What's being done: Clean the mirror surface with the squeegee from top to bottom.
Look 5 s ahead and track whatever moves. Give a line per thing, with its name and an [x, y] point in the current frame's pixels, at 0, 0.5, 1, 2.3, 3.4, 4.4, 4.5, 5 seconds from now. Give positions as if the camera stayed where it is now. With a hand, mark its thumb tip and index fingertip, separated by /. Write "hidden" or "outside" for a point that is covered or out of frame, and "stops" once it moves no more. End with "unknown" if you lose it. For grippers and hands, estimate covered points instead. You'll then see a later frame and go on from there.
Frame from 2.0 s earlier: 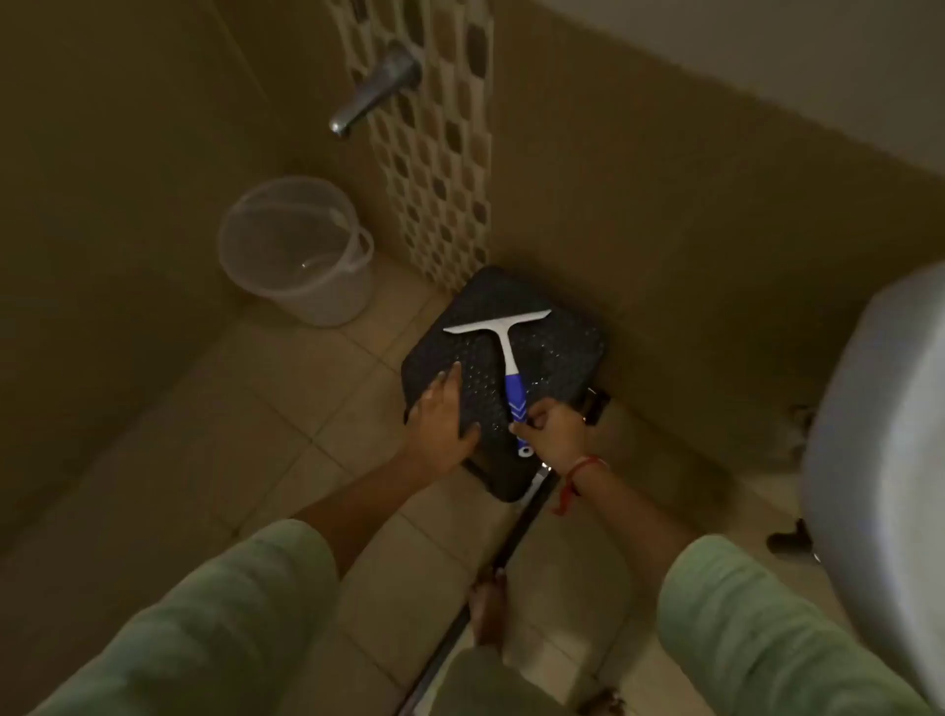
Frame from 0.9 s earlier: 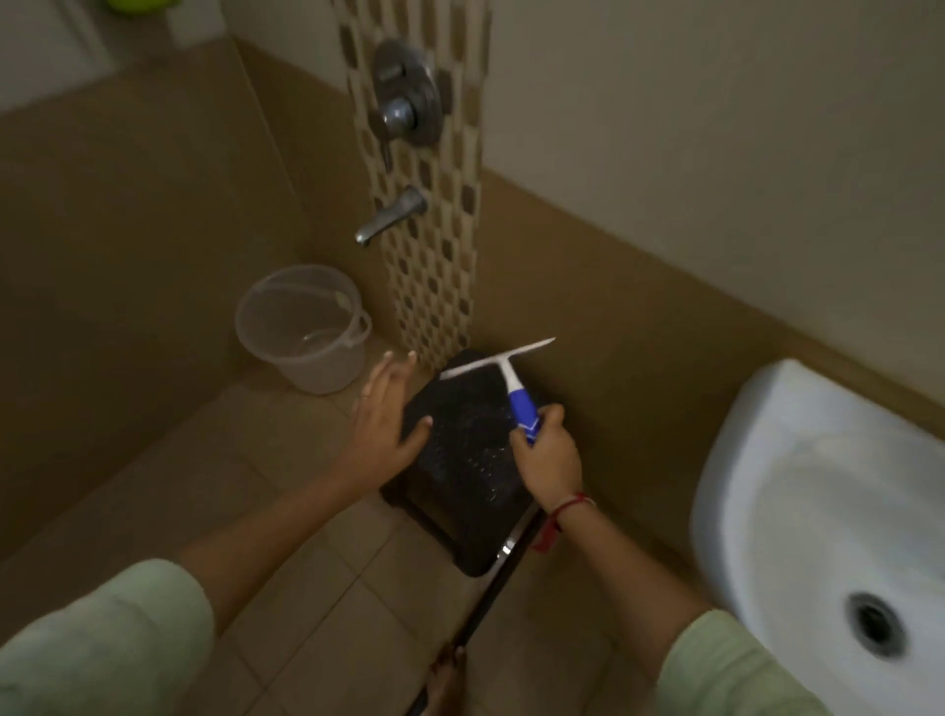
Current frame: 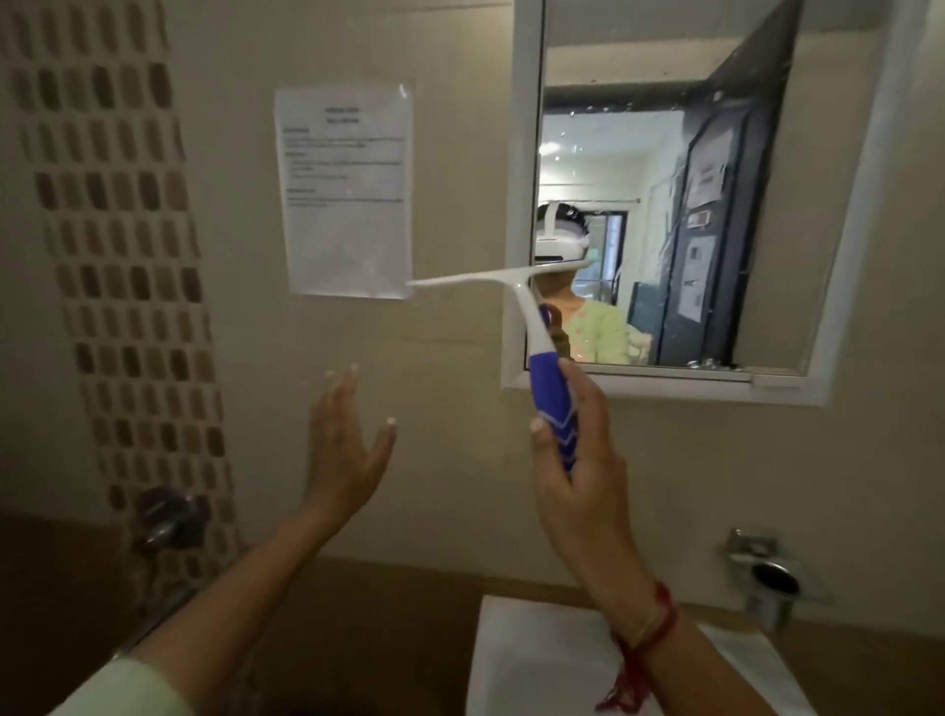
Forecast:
white squeegee with blue handle: [539, 340] [683, 52] outside [655, 38] [655, 35] [649, 87] [644, 133] [642, 138]
left hand: [393, 418]/[355, 374] [518, 220]/[499, 167] [527, 184]/[514, 132] [523, 189]/[513, 145] stops
right hand: [536, 421]/[561, 362] [661, 140]/[705, 68] [641, 63]/outside [634, 101]/[654, 60] [635, 102]/[657, 54] [627, 152]/[656, 97] [617, 200]/[642, 150] [617, 206]/[643, 157]

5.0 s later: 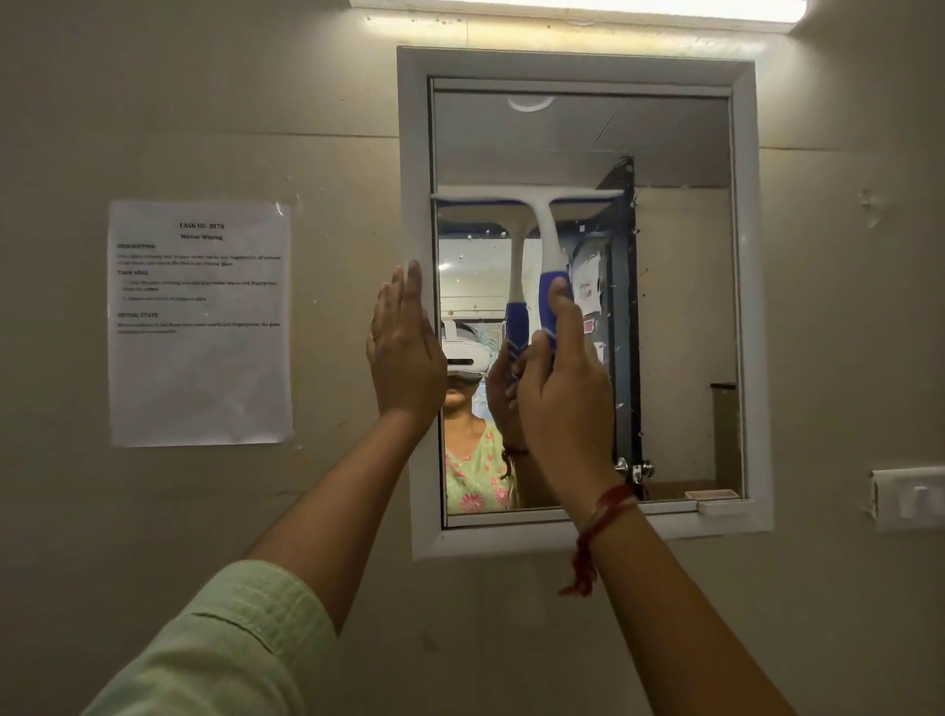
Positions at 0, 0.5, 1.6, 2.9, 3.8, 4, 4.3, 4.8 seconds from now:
white squeegee with blue handle: [552, 258] [555, 281] [551, 314] [555, 367] [560, 399] [558, 413] [558, 415] [559, 449]
right hand: [535, 330]/[555, 278] [536, 354]/[558, 302] [530, 386]/[549, 338] [533, 448]/[553, 391] [539, 483]/[558, 426] [533, 494]/[556, 441] [533, 500]/[555, 448] [532, 539]/[553, 479]

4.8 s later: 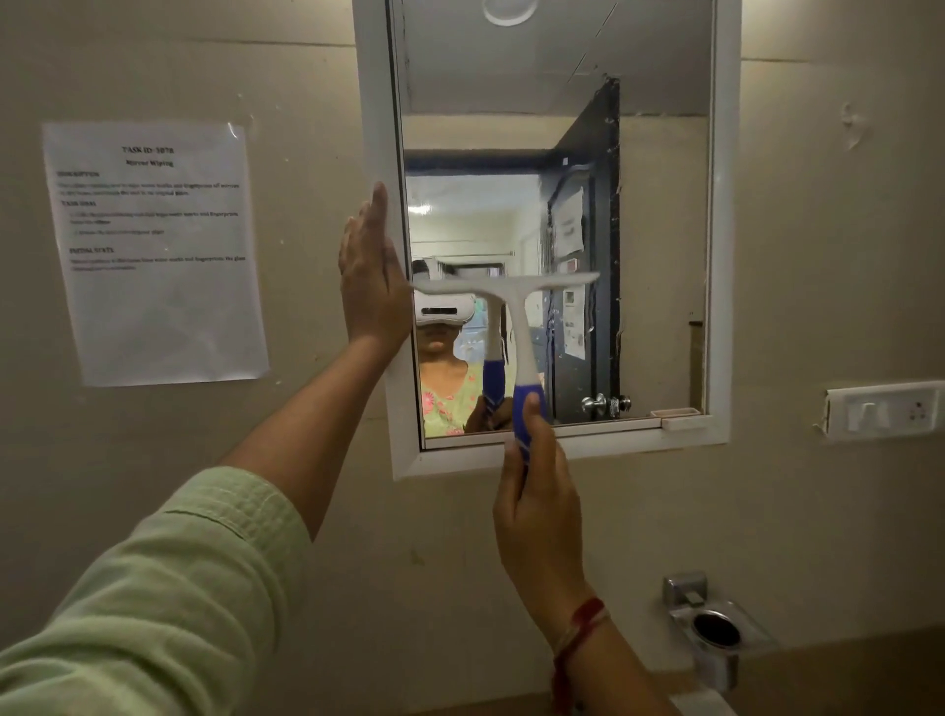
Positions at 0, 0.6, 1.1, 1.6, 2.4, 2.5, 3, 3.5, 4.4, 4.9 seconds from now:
white squeegee with blue handle: [527, 368] [529, 380] [530, 399] [530, 402] [531, 456] [532, 417] [530, 420] [535, 435] [538, 481] [536, 482]
right hand: [501, 451]/[521, 396] [507, 455]/[531, 403] [503, 479]/[531, 423] [505, 480]/[530, 426] [505, 539]/[530, 483] [509, 498]/[530, 445] [505, 503]/[530, 447] [517, 518]/[539, 464] [520, 562]/[541, 506] [518, 567]/[540, 508]

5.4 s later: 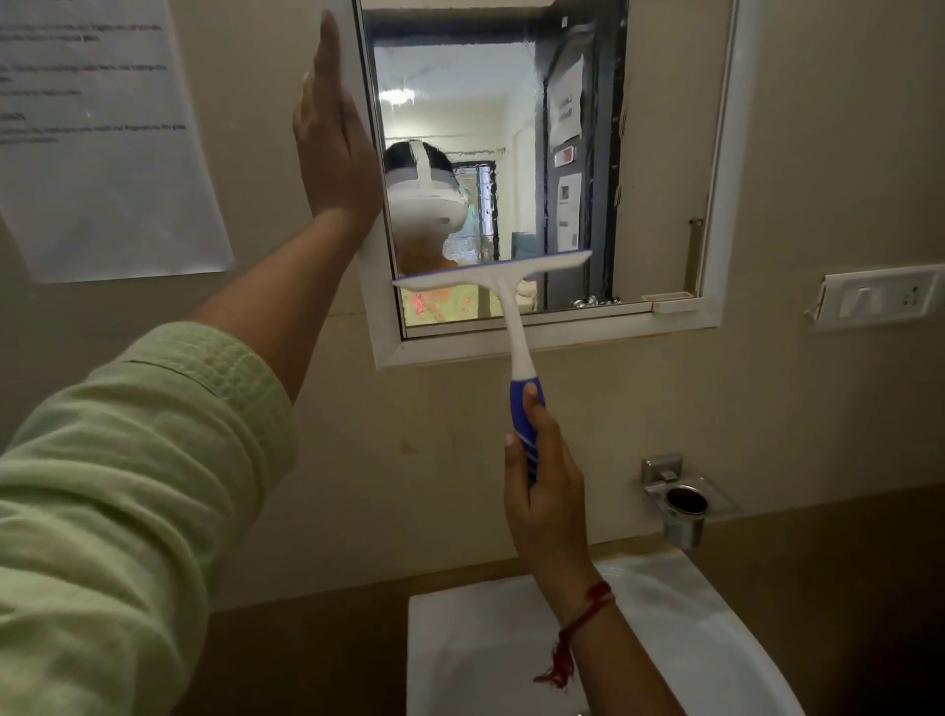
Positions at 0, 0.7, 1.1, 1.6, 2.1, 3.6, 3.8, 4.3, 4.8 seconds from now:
white squeegee with blue handle: [521, 360] [515, 405] [517, 401] [579, 143] outside outside outside outside outside
left hand: [336, 97]/[316, 44] [334, 94]/[314, 34] [334, 97]/[315, 37] [338, 90]/[320, 23] stops
right hand: [506, 436]/[526, 386] [491, 484]/[512, 433] [497, 479]/[518, 425] [556, 245]/[585, 187] outside [569, 15]/outside outside [561, 37]/outside [570, 93]/[594, 27]

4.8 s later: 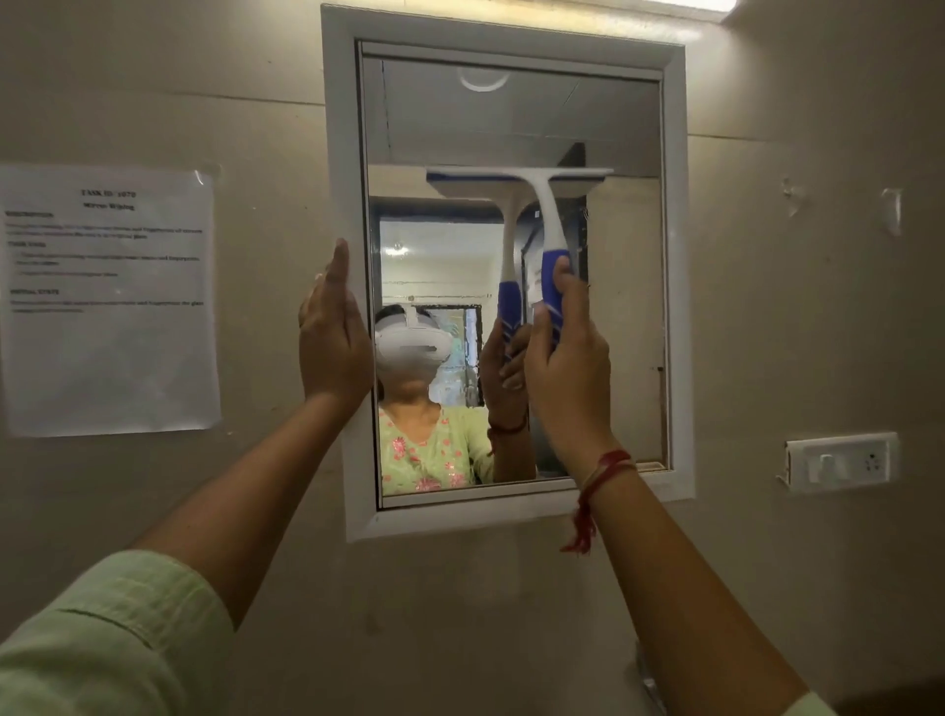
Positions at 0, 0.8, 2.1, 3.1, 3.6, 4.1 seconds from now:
white squeegee with blue handle: [554, 239] [556, 252] [563, 371] [572, 420] [572, 448] [568, 509]
right hand: [538, 307]/[555, 263] [535, 321]/[550, 282] [543, 443]/[563, 394] [552, 497]/[571, 446] [552, 530]/[574, 479] [553, 598]/[570, 542]

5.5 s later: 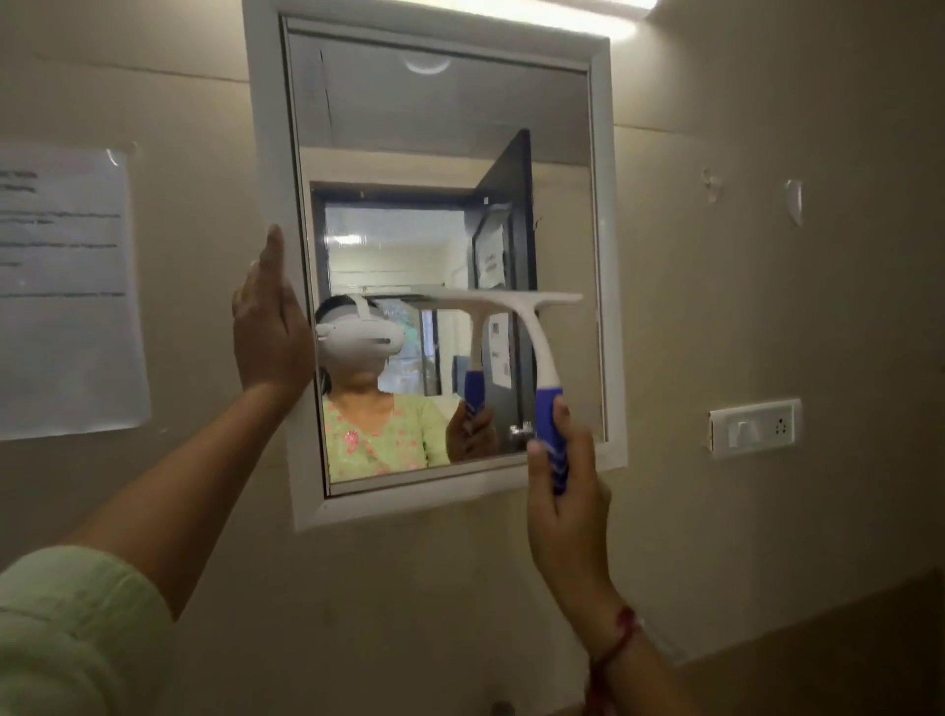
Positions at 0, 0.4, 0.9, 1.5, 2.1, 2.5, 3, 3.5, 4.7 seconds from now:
white squeegee with blue handle: [546, 373] [564, 184] [555, 122] [554, 138] [558, 224] [558, 231] [561, 278] [567, 319] [566, 491]
right hand: [535, 449]/[549, 402] [552, 253]/[566, 211] [544, 184]/[558, 151] [541, 199]/[554, 164] [544, 287]/[558, 244] [544, 294]/[558, 251] [547, 341]/[567, 295] [554, 383]/[573, 336] [547, 569]/[559, 519]

